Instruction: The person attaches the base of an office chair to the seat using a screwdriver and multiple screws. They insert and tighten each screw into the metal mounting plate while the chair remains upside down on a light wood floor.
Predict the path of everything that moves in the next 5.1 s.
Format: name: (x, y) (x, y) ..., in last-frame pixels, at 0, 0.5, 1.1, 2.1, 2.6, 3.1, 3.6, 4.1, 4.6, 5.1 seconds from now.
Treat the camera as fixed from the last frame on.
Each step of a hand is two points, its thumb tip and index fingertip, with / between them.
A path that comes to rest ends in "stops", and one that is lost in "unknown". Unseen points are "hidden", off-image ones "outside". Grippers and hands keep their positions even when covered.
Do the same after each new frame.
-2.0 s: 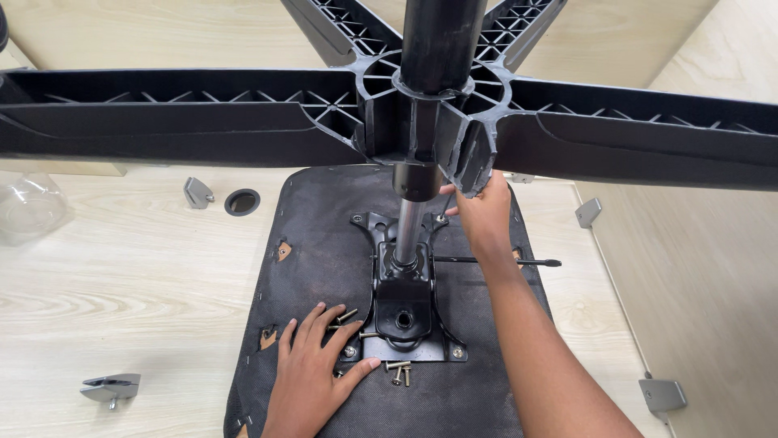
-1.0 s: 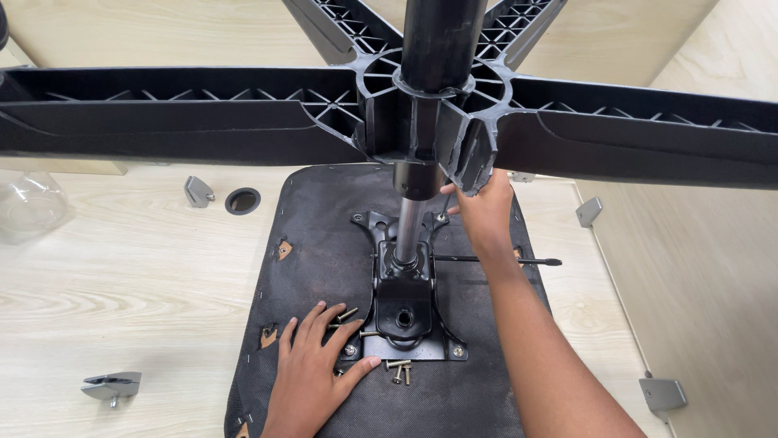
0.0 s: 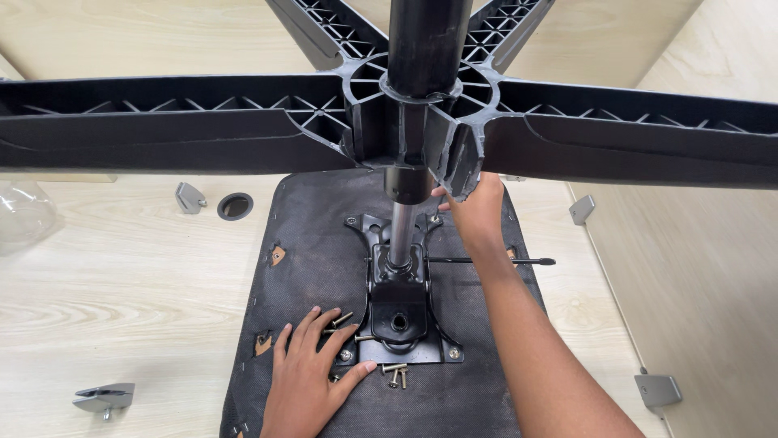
black-handled screwdriver: (444, 198) (443, 197) (444, 198) (473, 185) (471, 185) (472, 185) (470, 184) (471, 185) stops
right hand: (447, 180)/(450, 165) (444, 181)/(438, 177) (444, 182)/(436, 180) (461, 175)/(461, 170) (458, 170)/(454, 183) (452, 172)/(453, 186) (449, 172)/(451, 193) (448, 173)/(451, 190) (449, 177)/(455, 197) (456, 175)/(462, 177)

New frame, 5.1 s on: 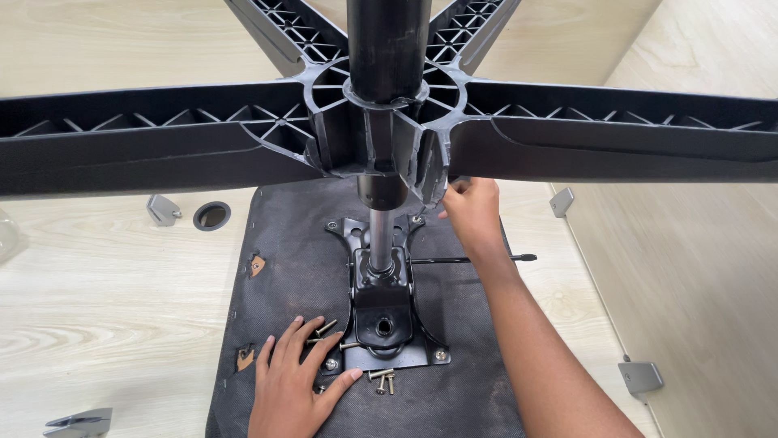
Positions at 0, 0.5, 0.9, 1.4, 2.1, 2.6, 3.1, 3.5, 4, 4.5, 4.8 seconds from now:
black-handled screwdriver: (455, 187) (450, 187) (450, 185) (449, 184) (453, 188) (479, 204) (462, 205) (439, 224) (478, 216) (457, 264) (421, 282)
left hand: (359, 372)/(337, 334) (358, 372)/(337, 331) (358, 373)/(337, 331) (358, 372)/(337, 330) (357, 372)/(335, 332) (357, 370)/(336, 331) (356, 373)/(336, 332) (355, 373)/(335, 331) (347, 364)/(331, 327) (313, 355)/(310, 325) (314, 350)/(308, 338)
right hand: (434, 174)/(440, 176) (429, 184)/(440, 183) (425, 177)/(437, 193) (429, 182)/(434, 181) (433, 176)/(447, 180) (483, 179)/(499, 193) (453, 198)/(465, 192) (424, 224)/(433, 216) (492, 193)/(493, 203) (475, 206)/(480, 220) (420, 226)/(429, 241)

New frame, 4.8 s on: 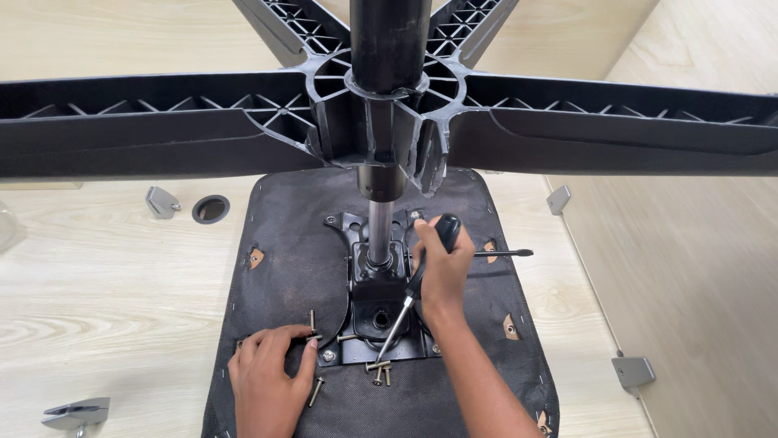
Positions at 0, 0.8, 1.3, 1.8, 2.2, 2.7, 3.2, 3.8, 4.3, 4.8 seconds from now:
black-handled screwdriver: (419, 277) (420, 296) (420, 303) (420, 303) (422, 292) (419, 259) (452, 244) (470, 249) (469, 248) (470, 263)
silver screw: (378, 377) (378, 377) (378, 377) (381, 374) (374, 365) (343, 286) (320, 225) (330, 211) (331, 213) (338, 211)
left hand: (312, 344)/(306, 332) (268, 348)/(281, 341) (350, 385)/(347, 361) (378, 383)/(378, 370) (368, 383)/(363, 377) (315, 262)/(303, 248) (331, 227)/(325, 225) (333, 213)/(330, 207) stops
right hand: (419, 222)/(427, 236) (417, 242)/(424, 253) (414, 249)/(421, 261) (415, 250)/(422, 260) (423, 238)/(430, 253) (453, 212)/(445, 242) (495, 203)/(480, 230) (531, 223)/(502, 241) (525, 221)/(499, 239) (520, 229)/(500, 246)

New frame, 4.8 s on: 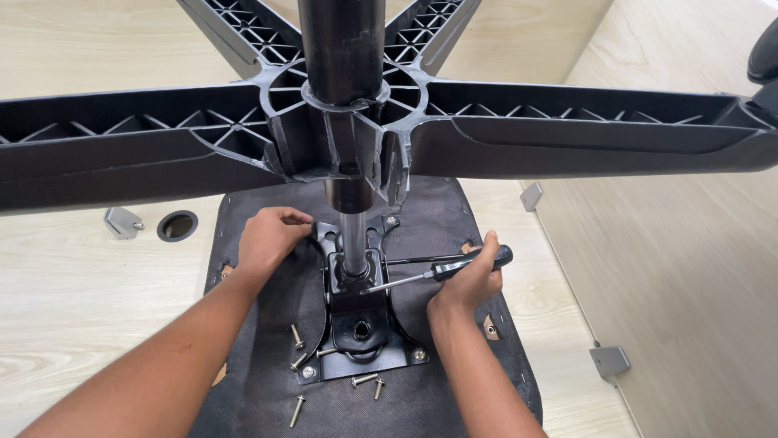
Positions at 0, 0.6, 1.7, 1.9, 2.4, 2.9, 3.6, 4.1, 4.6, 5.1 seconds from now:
black-handled screwdriver: (445, 270) (402, 288) (357, 279) (348, 252) (261, 269) (239, 219) (254, 195) stops
left hand: (306, 230)/(306, 223) (305, 229)/(307, 218) (303, 230)/(313, 218) (318, 289)/(312, 261) (292, 260)/(271, 248) (255, 214)/(248, 211) (277, 186)/(261, 184) stops
right hand: (493, 233)/(474, 251) (436, 232)/(426, 260) (367, 221)/(372, 251) (314, 236)/(343, 245) (310, 298)/(336, 285) (395, 289)/(403, 303) (398, 282)/(399, 279) stops

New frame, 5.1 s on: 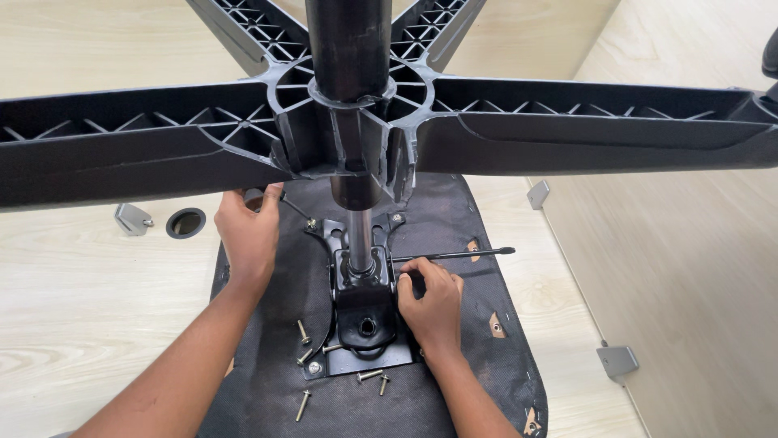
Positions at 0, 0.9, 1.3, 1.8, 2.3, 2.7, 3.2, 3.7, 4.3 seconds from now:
black-handled screwdriver: (260, 190) (281, 185) (292, 186) stops
left hand: (278, 183)/(265, 179) (287, 176)/(280, 181) (294, 178)/(291, 178) (301, 177)/(296, 179) (300, 175)/(293, 183) (298, 175)/(297, 172) (294, 181)/(286, 174) (296, 179)/(292, 178) (298, 182)/(293, 177)

